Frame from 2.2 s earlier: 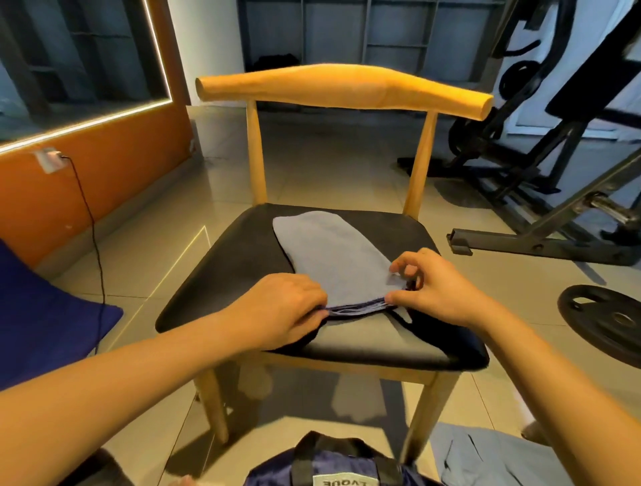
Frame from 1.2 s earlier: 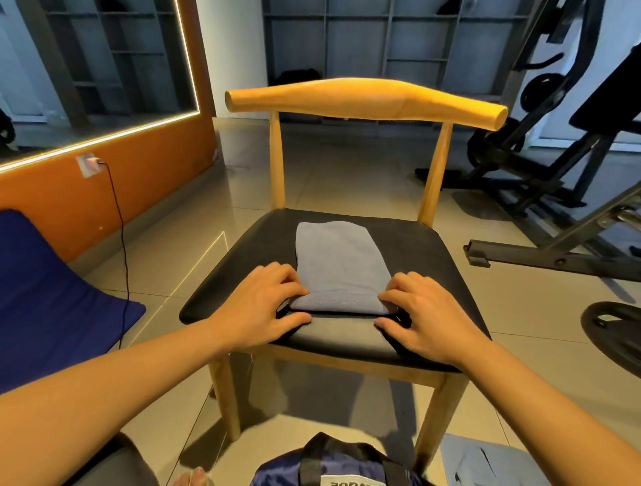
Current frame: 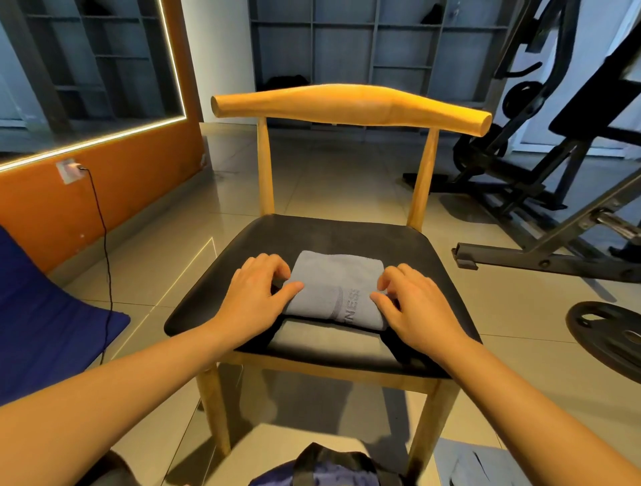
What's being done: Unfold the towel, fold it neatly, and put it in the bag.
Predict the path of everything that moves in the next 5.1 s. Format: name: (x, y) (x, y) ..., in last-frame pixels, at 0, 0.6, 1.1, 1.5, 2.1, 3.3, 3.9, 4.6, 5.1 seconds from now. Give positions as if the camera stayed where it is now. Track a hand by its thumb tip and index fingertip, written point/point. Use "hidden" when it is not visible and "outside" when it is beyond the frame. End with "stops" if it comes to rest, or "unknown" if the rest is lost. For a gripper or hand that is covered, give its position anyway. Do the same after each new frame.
blue-grey towel: (335, 290) (337, 293) (339, 281) (343, 273) (355, 302) outside outside outside outside
navy duffel bag: (329, 471) (329, 471) (329, 471) (329, 471) (329, 471) outside outside outside outside
left hand: (301, 278)/(291, 282) (304, 269)/(292, 282) (314, 272)/(313, 268) (319, 252)/(313, 258) (338, 262)/(324, 274) outside outside outside outside
right hand: (372, 292)/(382, 297) (372, 296)/(393, 311) (366, 286)/(371, 280) (372, 257)/(376, 268) (392, 298)/(393, 310) outside outside outside outside

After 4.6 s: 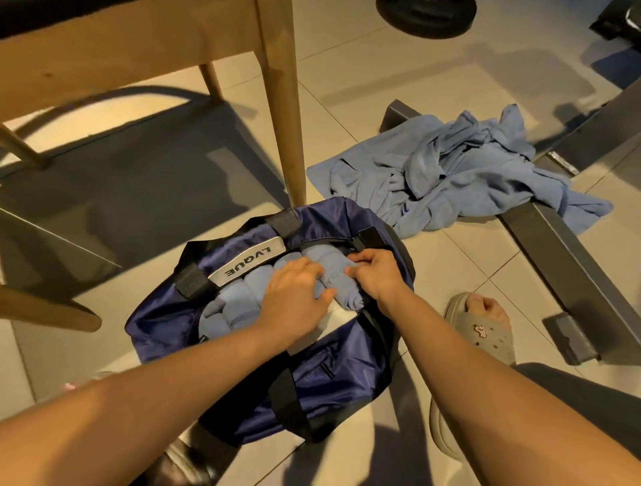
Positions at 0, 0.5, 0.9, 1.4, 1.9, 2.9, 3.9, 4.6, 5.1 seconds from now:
blue-grey towel: (337, 275) (333, 275) (336, 280) (350, 286) (349, 281) (342, 276) stops
blue-grey towel: (481, 178) (481, 178) (481, 178) (481, 178) (481, 178) (481, 178) (481, 178) (492, 169) (514, 153)
navy duffel bag: (275, 316) (282, 328) (290, 335) (294, 350) (298, 354) (305, 345) (299, 345) (364, 268) (364, 268)
left hand: (337, 291)/(324, 274) (352, 324)/(349, 320) (351, 332)/(353, 324) (367, 329)/(357, 326) (355, 299)/(352, 284) (371, 337)/(358, 306) (318, 300)/(311, 283) (387, 190)/(380, 194) (499, 146)/(475, 130)
right hand: (347, 272)/(348, 262) (340, 271)/(347, 266) (345, 273)/(354, 278) (397, 289)/(372, 286) (408, 274)/(410, 277) (409, 259)/(406, 270) (397, 234)/(404, 243) (466, 196)/(475, 196) (511, 122)/(508, 124)

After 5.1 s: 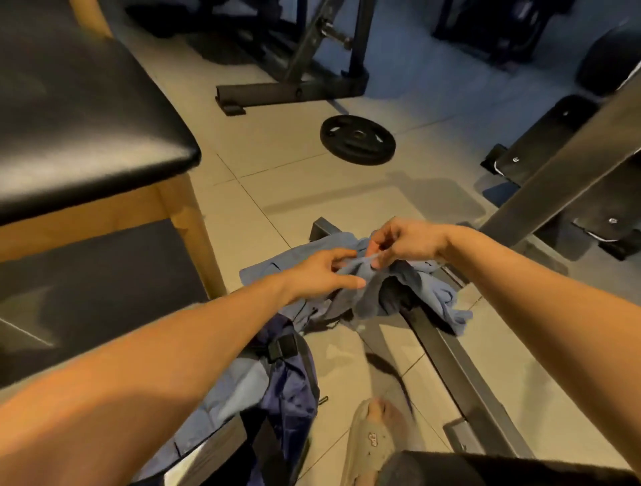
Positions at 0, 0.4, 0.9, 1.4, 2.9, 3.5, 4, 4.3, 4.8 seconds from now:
blue-grey towel: (386, 283) (349, 251) outside outside outside outside outside hidden hidden
left hand: (364, 283)/(356, 263) (341, 147)/(327, 159) outside unknown
right hand: (373, 265)/(373, 265) (383, 161)/(371, 178) outside outside (99, 136)/(72, 141) (121, 95)/(155, 112) (144, 67)/(162, 87) outside outside

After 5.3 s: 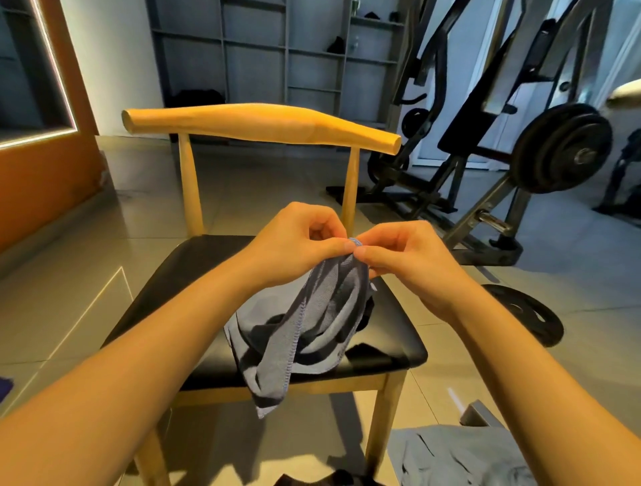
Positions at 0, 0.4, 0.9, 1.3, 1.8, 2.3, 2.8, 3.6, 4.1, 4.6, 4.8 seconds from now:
blue-grey towel: (301, 323) (321, 318) (326, 320) (339, 328) (338, 331) (347, 321) (347, 326) (344, 329) (341, 324) (320, 244) (308, 189)
left hand: (354, 242)/(347, 245) (270, 321)/(277, 326) (304, 259)/(305, 260) (382, 290)/(382, 293) (364, 293)/(358, 294) (358, 264)/(351, 266) (318, 284)/(302, 283) (288, 310)/(291, 313) (280, 276)/(277, 273) (216, 156)/(205, 158) (162, 77)/(152, 76)
right hand: (355, 247)/(346, 249) (405, 298)/(405, 303) (427, 352)/(429, 364) (438, 369)/(436, 370) (446, 331)/(448, 345) (466, 332)/(457, 327) (455, 287)/(447, 294) (442, 294)/(435, 295) (448, 293)/(438, 294) (433, 173)/(422, 170) (431, 99)/(425, 96)

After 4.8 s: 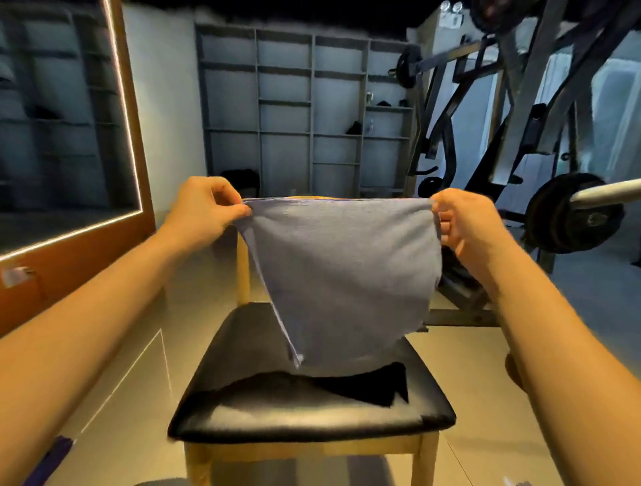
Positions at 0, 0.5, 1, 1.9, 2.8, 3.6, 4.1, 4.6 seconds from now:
blue-grey towel: (346, 276) (346, 281) (321, 365) (318, 365) (321, 361) (321, 359) (324, 369) (325, 371)
left hand: (251, 207)/(245, 207) (226, 193)/(228, 196) (246, 262)/(248, 262) (263, 332)/(253, 329) (257, 401)/(245, 412) (236, 382)/(244, 386) (235, 431)/(235, 432) (251, 426)/(247, 408)
right hand: (430, 212)/(425, 212) (454, 185)/(448, 177) (399, 255)/(396, 256) (378, 322)/(375, 316) (388, 390)/(391, 397) (401, 383)/(403, 389) (413, 390)/(412, 386) (414, 394)/(407, 389)

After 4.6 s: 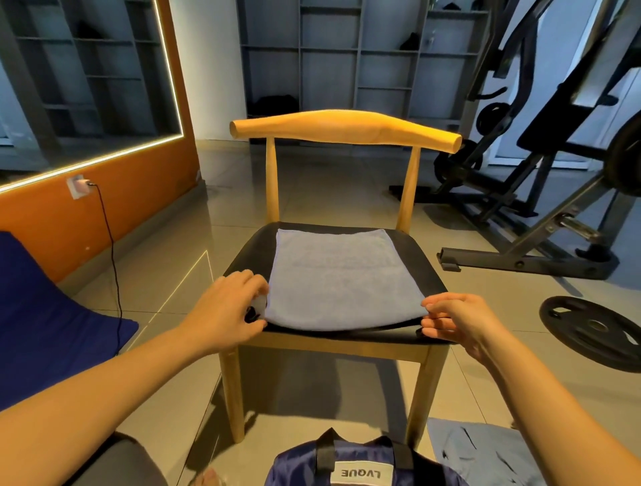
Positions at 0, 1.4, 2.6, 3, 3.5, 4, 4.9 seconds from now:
blue-grey towel: (340, 281) (339, 278) (345, 247) (349, 260) (346, 265) (337, 269) (335, 266)
left hand: (268, 318)/(265, 303) (269, 252)/(273, 254) (313, 197)/(314, 188) (364, 317)/(351, 292) (325, 278)/(332, 273) (307, 284)/(306, 295) (306, 286)/(304, 292)
right hand: (427, 311)/(422, 307) (390, 248)/(387, 251) (383, 274)/(383, 258) (395, 275)/(401, 265) (384, 275)/(395, 278) (364, 291)/(368, 301) (364, 287)/(370, 298)

